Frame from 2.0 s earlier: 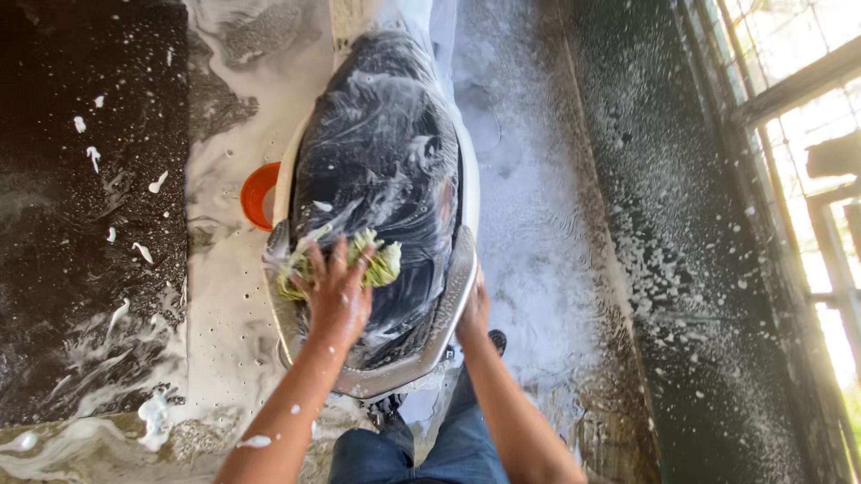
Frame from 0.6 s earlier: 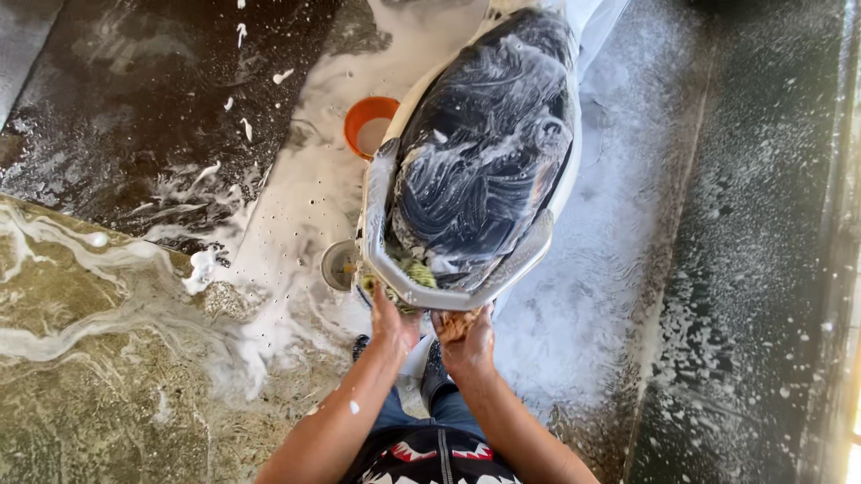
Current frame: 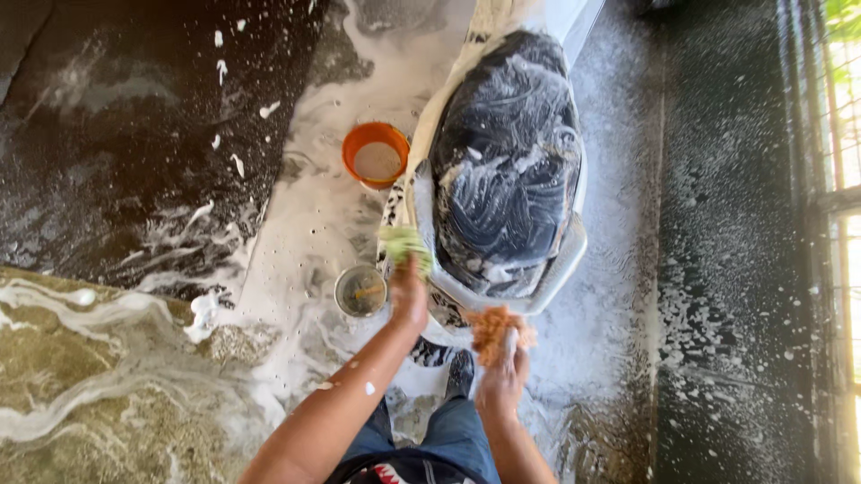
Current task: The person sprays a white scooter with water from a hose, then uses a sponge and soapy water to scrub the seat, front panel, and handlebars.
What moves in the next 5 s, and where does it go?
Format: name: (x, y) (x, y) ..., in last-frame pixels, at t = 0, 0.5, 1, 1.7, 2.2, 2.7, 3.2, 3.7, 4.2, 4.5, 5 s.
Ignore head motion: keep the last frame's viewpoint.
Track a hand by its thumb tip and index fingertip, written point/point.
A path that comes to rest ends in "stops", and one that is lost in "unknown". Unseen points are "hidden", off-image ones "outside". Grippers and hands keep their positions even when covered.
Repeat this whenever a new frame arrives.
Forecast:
yellow-green wash cloth: (404, 249) (401, 214) (400, 155) (420, 170) (416, 156) (439, 112) (441, 85) (480, 51) (511, 33) (511, 45) (523, 32)
orange chenille sponge: (498, 331) (475, 222) (465, 143) (468, 138) (474, 118) (475, 78) (498, 60) outside outside stops
left hand: (417, 260)/(406, 243) (421, 234)/(426, 204) (402, 163)/(404, 147) (421, 178)/(426, 156) (422, 165)/(430, 138) (437, 112)/(422, 106) (440, 99)/(445, 85) (483, 59)/(488, 51) (486, 42)/(517, 33) (485, 49)/(506, 47) (510, 34)/(520, 30)
right hand: (510, 328)/(502, 314) (444, 220)/(459, 197) (436, 142)/(461, 126) (445, 131)/(479, 119) (451, 105)/(487, 103) (460, 72)/(497, 68) (475, 45)/(512, 53) outside outside outside outside

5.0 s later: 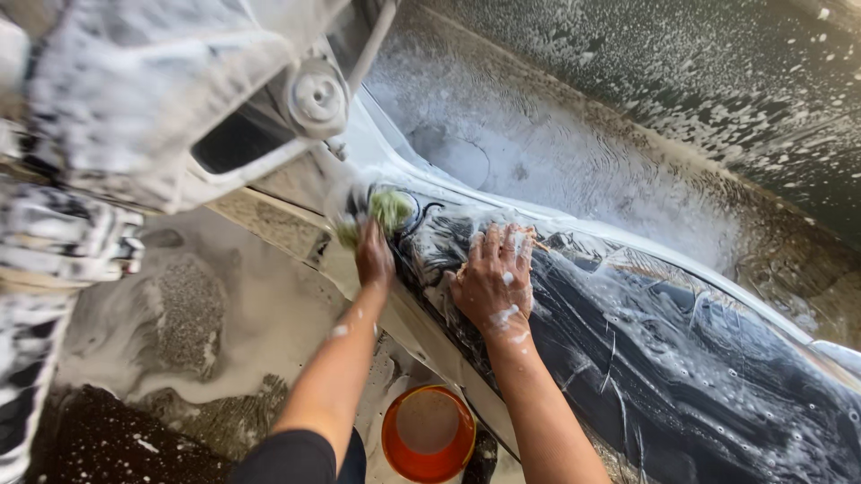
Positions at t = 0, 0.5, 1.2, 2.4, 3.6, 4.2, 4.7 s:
yellow-green wash cloth: (379, 215) (401, 268) (197, 291) outside outside (103, 330) outside
orange chenille sponge: (500, 250) (457, 255) (381, 158) (307, 97) (285, 133) outside outside
left hand: (378, 235)/(373, 216) (414, 288)/(411, 283) (155, 289)/(177, 269) (144, 92)/(146, 45) outside (26, 318)/(93, 268) outside
right hand: (451, 275)/(482, 231) (434, 272)/(438, 231) (428, 163)/(414, 141) (291, 77)/(288, 71) (264, 125)/(294, 149) outside outside

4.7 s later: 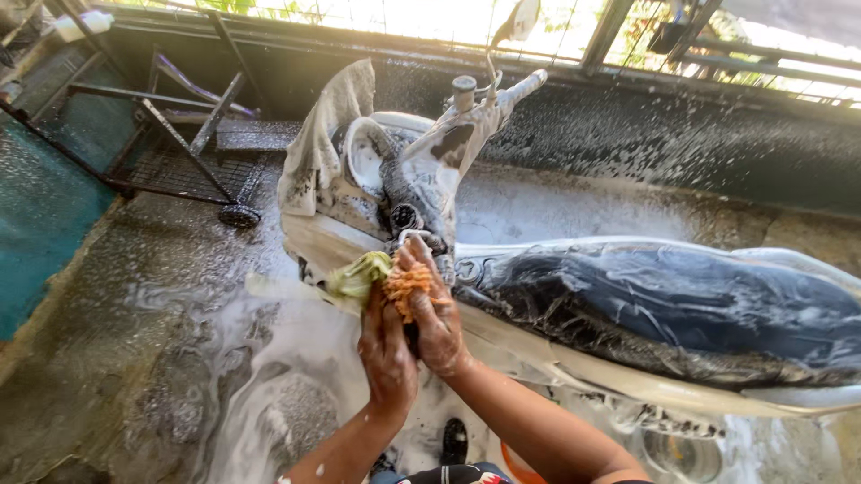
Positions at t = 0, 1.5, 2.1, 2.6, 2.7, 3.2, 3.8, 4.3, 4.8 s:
yellow-green wash cloth: (359, 277) (400, 321) (373, 236) (382, 264) (381, 265) (366, 265) (361, 262) (388, 273) (382, 265)
orange chenille sponge: (408, 288) hidden (435, 249) (453, 248) (454, 272) (417, 294) (416, 300) (457, 262) (446, 201)
left hand: (401, 307)/(388, 281) (394, 347)/(388, 313) (402, 270)/(382, 251) (389, 278)/(391, 278) (396, 272)/(402, 267) (369, 262)/(385, 261) (365, 274)/(375, 277) (379, 269)/(390, 277) (372, 248)/(374, 245)
right hand: (419, 298)/(403, 262) (425, 315)/(406, 302) (425, 260)/(451, 233) (448, 236)/(446, 250) (456, 259)/(438, 265) (442, 260)/(422, 260) (447, 267)/(408, 277) (477, 234)/(452, 250) (438, 208)/(426, 200)

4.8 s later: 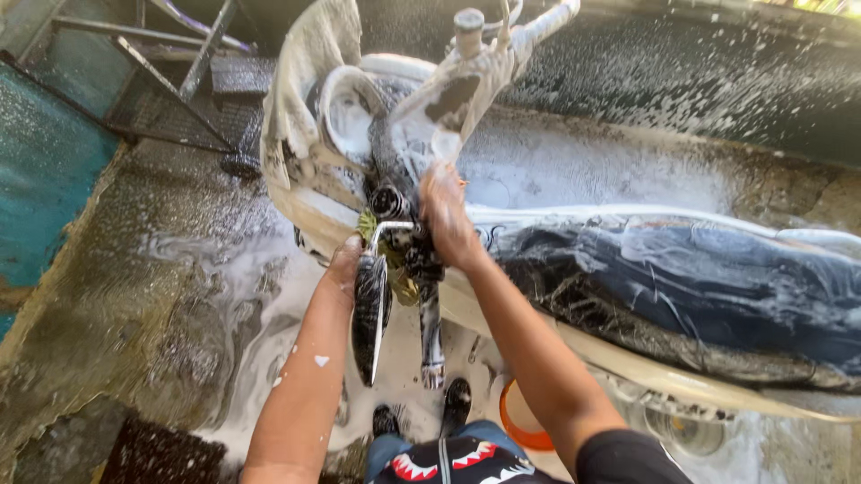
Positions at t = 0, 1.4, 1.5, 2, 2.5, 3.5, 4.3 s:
yellow-green wash cloth: (379, 242) (381, 250) (382, 292) (371, 155) (416, 98) (402, 79) (386, 134)
orange chenille sponge: (445, 186) (409, 136) (410, 136) (416, 129) (458, 72) (478, 175) (480, 231)
left hand: (368, 223)/(371, 219) (395, 267)/(390, 278) (390, 285)/(389, 293) (372, 180)/(379, 176) (415, 100)/(416, 99) (403, 117)/(418, 95) (399, 177)/(400, 143)
right hand: (434, 197)/(423, 182) (405, 145)/(407, 124) (410, 147)/(411, 129) (411, 144)/(405, 119) (432, 88)/(451, 54) (487, 140)/(464, 151) (468, 172)/(440, 168)

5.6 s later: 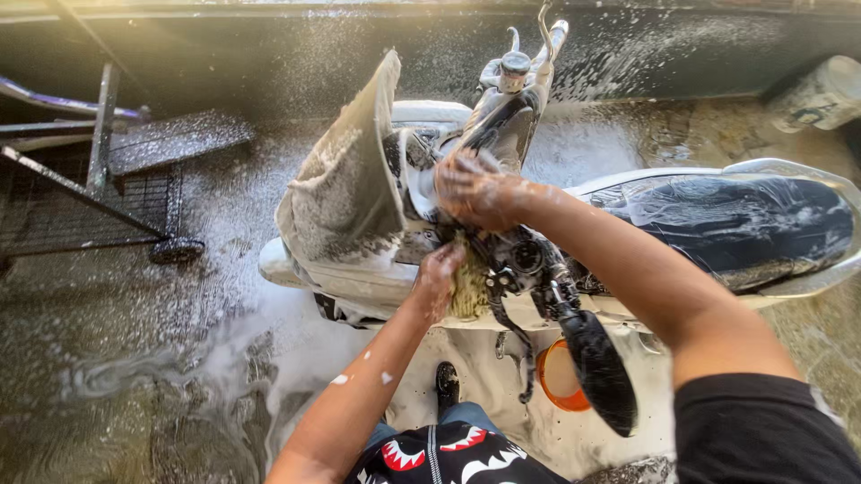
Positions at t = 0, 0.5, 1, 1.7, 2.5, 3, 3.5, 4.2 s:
yellow-green wash cloth: (467, 282) (439, 256) (441, 265) (445, 279) (411, 304) (322, 270) (397, 308) (370, 140)
orange chenille sponge: (457, 175) (432, 141) (422, 213) (437, 170) (447, 268) (428, 256) (481, 282) (415, 286)
left hand: (461, 249)/(466, 244) (454, 274)/(436, 242) (459, 288)/(438, 246) (468, 288)/(435, 235) (417, 330)/(415, 302) (312, 277)/(300, 265) (398, 350)/(412, 332) (377, 153)/(383, 128)
right hand: (459, 213)/(438, 194) (440, 156)/(427, 132) (422, 205)/(420, 191) (425, 176)/(431, 152) (435, 275)/(452, 256) (431, 277)/(433, 267) (469, 286)/(477, 279) (421, 261)/(407, 257)

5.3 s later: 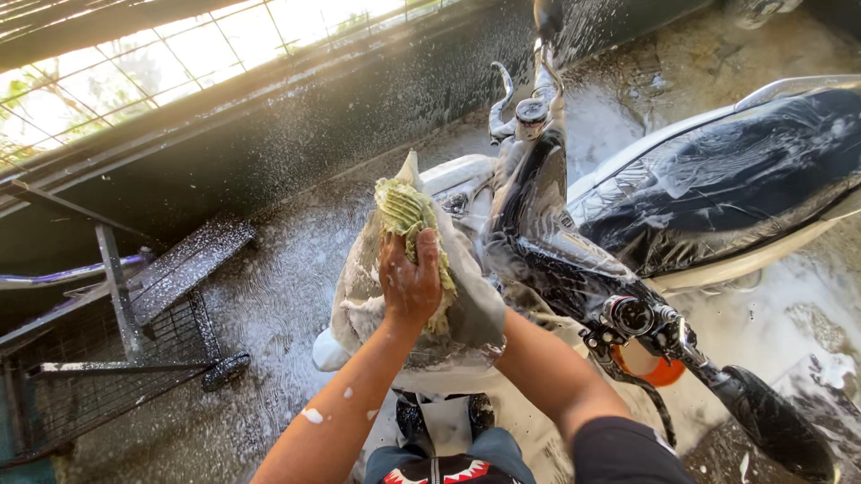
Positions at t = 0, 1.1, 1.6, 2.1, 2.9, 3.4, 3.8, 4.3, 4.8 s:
yellow-green wash cloth: (408, 219) (399, 220) (409, 217) (414, 225) (407, 231) (401, 240) (403, 260) (400, 266) (354, 279)
orange chenille sponge: hidden hidden hidden (486, 359) (503, 368) (499, 366) (475, 396) (408, 415) (454, 468)
left hand: (426, 239)/(420, 225) (433, 242)/(422, 225) (440, 237)/(433, 219) (445, 248)/(444, 237) (441, 252)/(422, 232) (434, 252)/(407, 228) (436, 292)/(410, 241) (430, 310)/(411, 269) (329, 278)/(348, 250)
right hand: (405, 262)/(394, 220) (426, 288)/(422, 239) (424, 264)/(422, 213) (494, 324)/(465, 319) (491, 331)/(476, 314) (537, 364)/(502, 345) (484, 408)/(506, 398) (402, 417)/(407, 413) (465, 467)/(474, 469)

